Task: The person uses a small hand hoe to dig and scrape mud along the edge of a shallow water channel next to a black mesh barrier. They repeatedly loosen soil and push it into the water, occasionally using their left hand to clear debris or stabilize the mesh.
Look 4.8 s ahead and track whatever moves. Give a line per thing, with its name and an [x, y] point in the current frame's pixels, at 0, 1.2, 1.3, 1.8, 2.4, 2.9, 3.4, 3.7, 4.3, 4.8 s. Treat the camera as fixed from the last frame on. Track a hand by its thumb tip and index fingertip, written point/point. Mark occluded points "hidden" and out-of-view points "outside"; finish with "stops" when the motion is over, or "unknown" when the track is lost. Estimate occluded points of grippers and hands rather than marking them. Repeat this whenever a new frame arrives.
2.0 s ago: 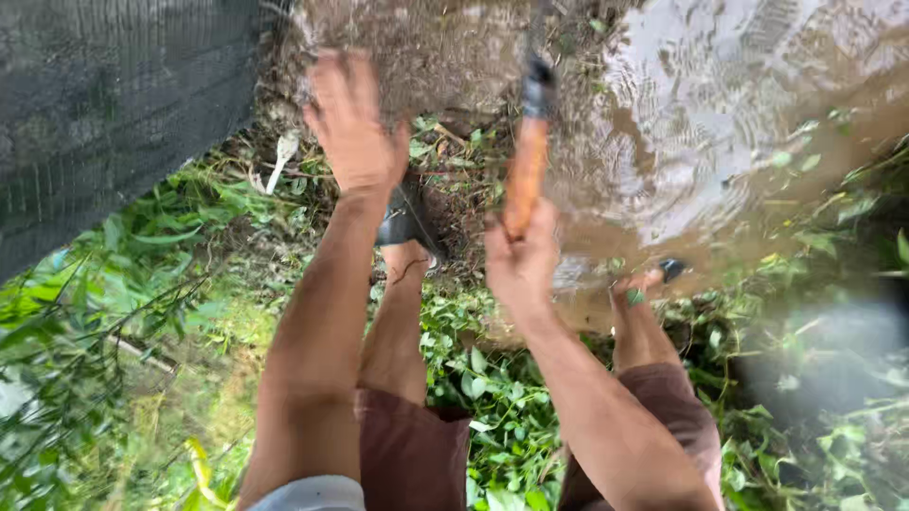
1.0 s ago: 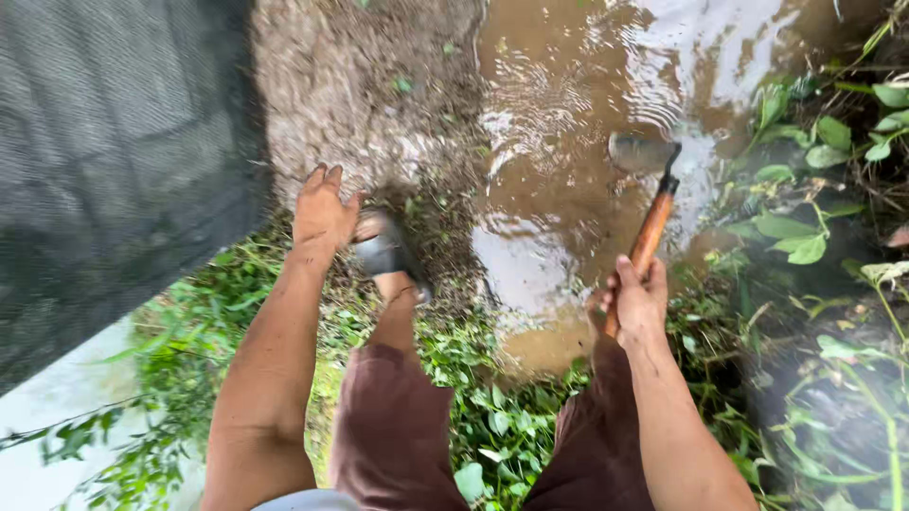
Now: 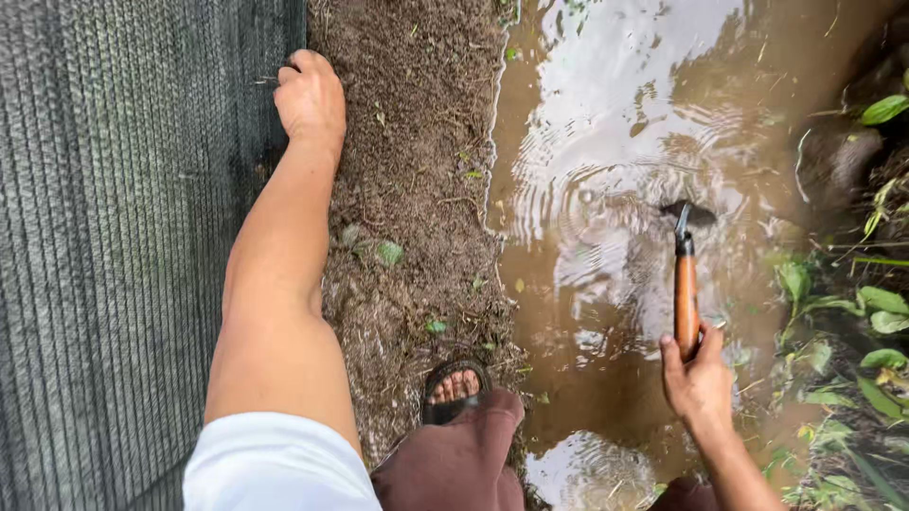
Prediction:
hand hoe with wooden handle: [686, 270] [755, 223] [779, 171] [814, 67] [792, 62] [783, 79] [753, 115] [708, 109] [381, 27] outside
left hand: [319, 79]/[303, 57] [339, 87]/[316, 39] [345, 90]/[321, 43] [347, 105]/[329, 61] [355, 82]/[337, 54] [357, 63]/[340, 39] [374, 45]/[349, 17] [376, 48]/[356, 34] [373, 76]/[358, 66] [380, 73]/[368, 66]
right hand: [668, 339]/[701, 323] [724, 287]/[747, 277] [740, 236]/[751, 233] [772, 90]/[770, 107] [742, 108]/[741, 122] [745, 111]/[740, 128] [740, 122]/[734, 136] [705, 116]/[706, 137] [399, 121]/[416, 112] [427, 100]/[443, 75]

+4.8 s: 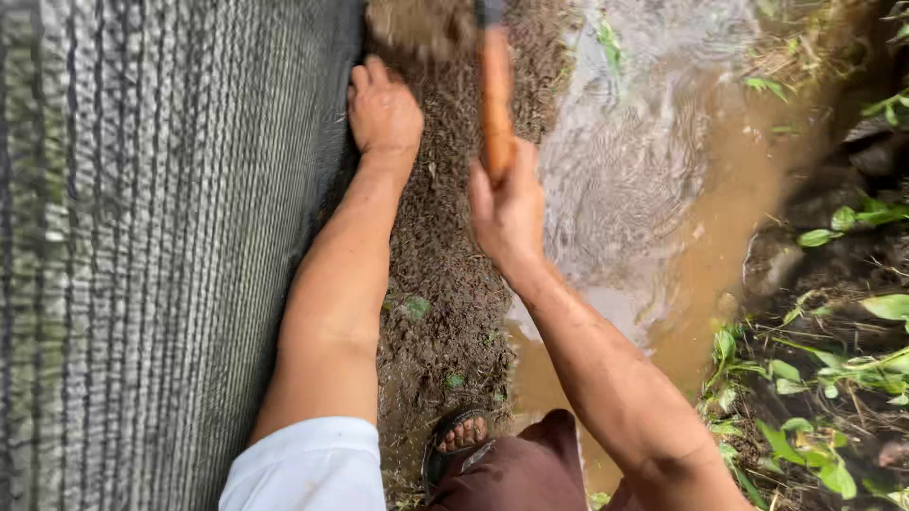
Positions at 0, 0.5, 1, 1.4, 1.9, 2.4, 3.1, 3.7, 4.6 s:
hand hoe with wooden handle: [493, 50] [501, 116] [496, 32] [419, 67] [512, 40] [562, 148] [685, 235] [725, 219] [633, 250]
left hand: [407, 94]/[395, 81] [401, 108]/[393, 116] [403, 109]/[392, 112] [421, 92]/[383, 116] [390, 60]/[373, 87] [373, 62]/[354, 93] [369, 62]/[331, 13] [388, 62]/[344, 32] [386, 42]/[342, 37]
right hand: [481, 164]/[508, 145] [503, 212]/[527, 206] [492, 147]/[516, 135] [455, 177]/[470, 150] [545, 94]/[544, 116] [504, 19]/[507, 56] [674, 295]/[659, 305] [688, 231]/[682, 246] [598, 284]/[604, 295]

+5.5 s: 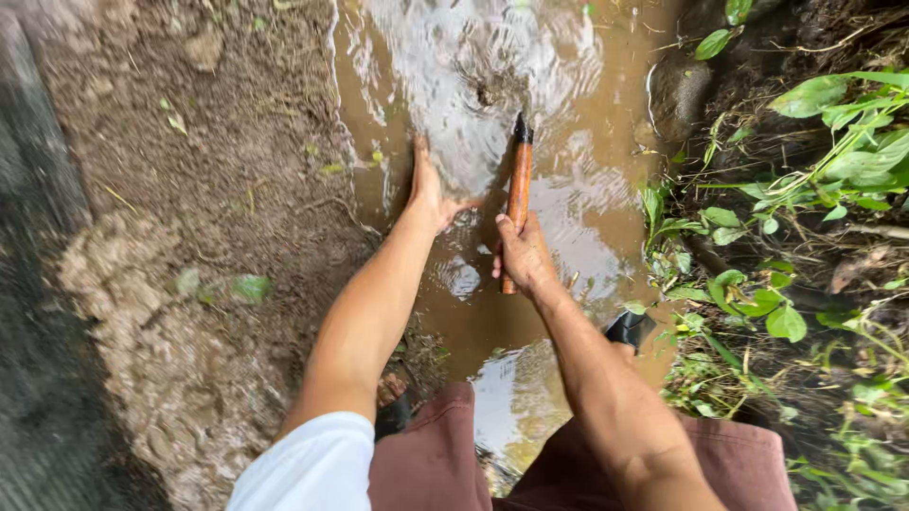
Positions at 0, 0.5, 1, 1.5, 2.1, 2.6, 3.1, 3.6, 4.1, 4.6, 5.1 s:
hand hoe with wooden handle: [521, 163] [484, 213] [172, 166] [144, 174] [220, 12] [480, 163] [644, 106] [608, 134] [563, 205] [488, 204] [282, 152]
left hand: [419, 136]/[443, 154] [371, 108]/[424, 97] [46, 72]/[121, 69] [50, 86]/[99, 66] [67, 72]/outside outside [345, 191]/[328, 180] [516, 157]/[537, 185] [510, 133]/[531, 146] [448, 112]/[418, 99] [104, 154]/outside
right hand: [499, 217]/[509, 225] [452, 288]/[464, 288] [249, 272]/[257, 233] [231, 267]/[237, 224] [262, 184]/[288, 164] [460, 248]/[473, 246] [609, 164]/[613, 177] [585, 181]/[592, 193] [539, 248]/[540, 260] [457, 278]/[465, 288] [297, 284]/[326, 270]

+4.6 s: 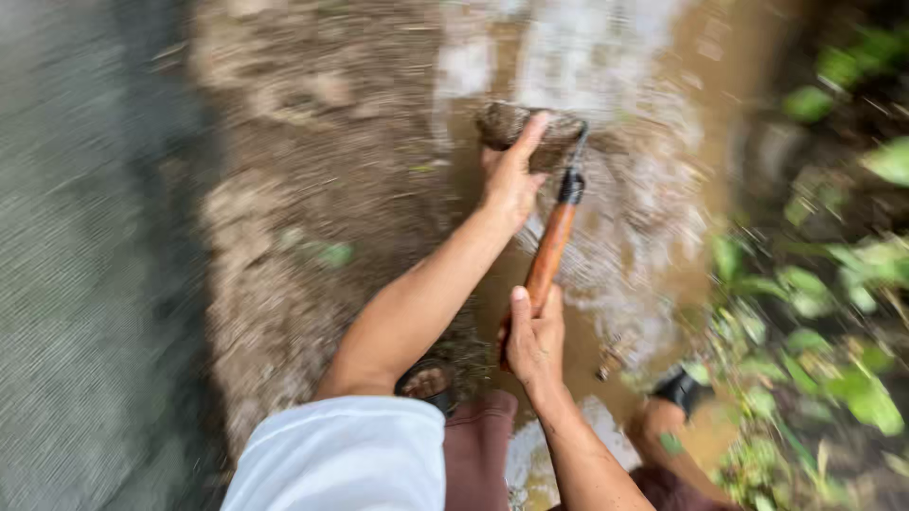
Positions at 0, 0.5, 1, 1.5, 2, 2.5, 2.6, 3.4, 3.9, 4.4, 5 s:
hand hoe with wooden handle: [561, 221] [382, 145] [491, 224] [659, 167] [678, 146] [561, 195] [546, 222] [533, 250] [384, 208] [343, 179] [543, 209]
left hand: [538, 125]/[511, 109] [238, 125]/[143, 81] [261, 166]/[216, 102] [257, 133]/[226, 78] [540, 236]/[534, 245] [473, 200]/[504, 220] [472, 198]/[504, 213] [478, 178]/[517, 181] [285, 116]/[325, 105] [231, 221]/[165, 173] [259, 254]/[181, 207]
right hand: [517, 288]/[522, 299] [372, 265]/[398, 257] [463, 297]/[480, 308] [609, 225]/[610, 237] [642, 188]/[648, 196] [537, 229]/[546, 241] [526, 240]/[534, 251] [507, 301]/[511, 311] [386, 301]/[409, 291] [339, 298]/[364, 296] [509, 290]/[520, 299]

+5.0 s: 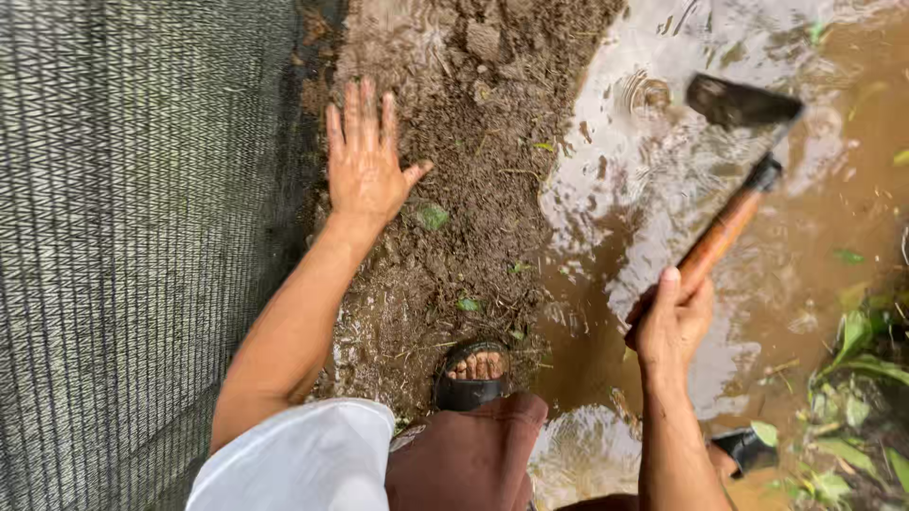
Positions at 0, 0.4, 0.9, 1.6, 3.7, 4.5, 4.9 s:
hand hoe with wooden handle: [741, 210] [730, 225] [781, 200] [678, 233] [583, 105] [540, 100] [539, 80]
left hand: [435, 165]/[387, 96] [455, 146]/[395, 78] [494, 119]/[454, 57] [599, 186]/[618, 209] outside [513, 4]/outside [507, 24]/outside
right hand: [669, 276]/[671, 289] [668, 282]/[667, 295] [717, 241]/[716, 251] [652, 250]/[653, 262] [552, 194]/[573, 191] [512, 196]/[534, 190] [504, 182]/[516, 188]

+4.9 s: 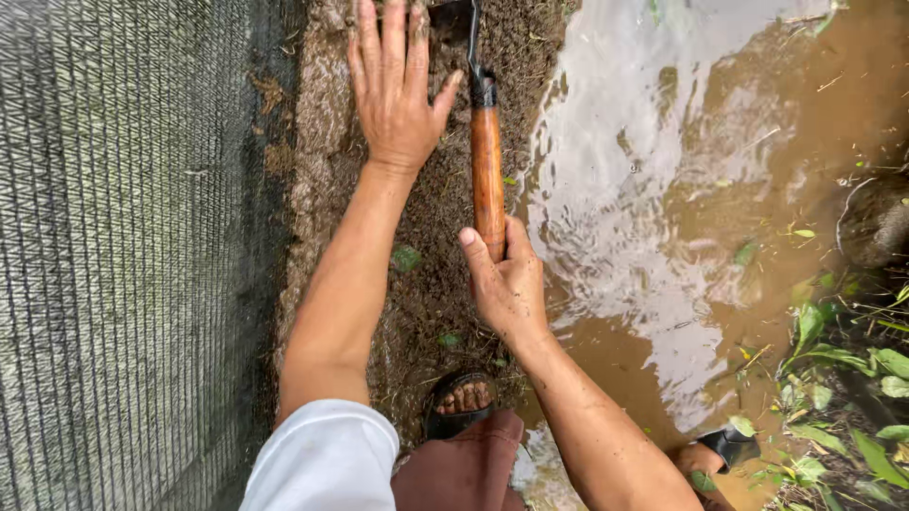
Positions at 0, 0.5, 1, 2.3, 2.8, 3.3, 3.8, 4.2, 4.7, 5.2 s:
hand hoe with wooden handle: [486, 125] [537, 95] [667, 145] [670, 309] [652, 299] [522, 178] [824, 144] [678, 202] [645, 240] [617, 280]
left hand: [449, 64]/[420, 13] [404, 51]/[413, 41] [383, 59]/[353, 7] [611, 261]/[628, 275] [650, 220]/[656, 230] [427, 116]/[374, 80] [555, 259]/[537, 230] [579, 235]/[585, 254] [575, 220]/[605, 231] [577, 198]/[599, 210]
right hand: [467, 231]/[481, 231] [494, 198]/[495, 212] [619, 221]/[623, 236] [651, 321]/[662, 329] [607, 339]/[608, 352] [500, 275]/[516, 270] [750, 198]/[752, 207] [653, 229]/[666, 238] [618, 279]/[628, 288] [587, 322]/[593, 334]

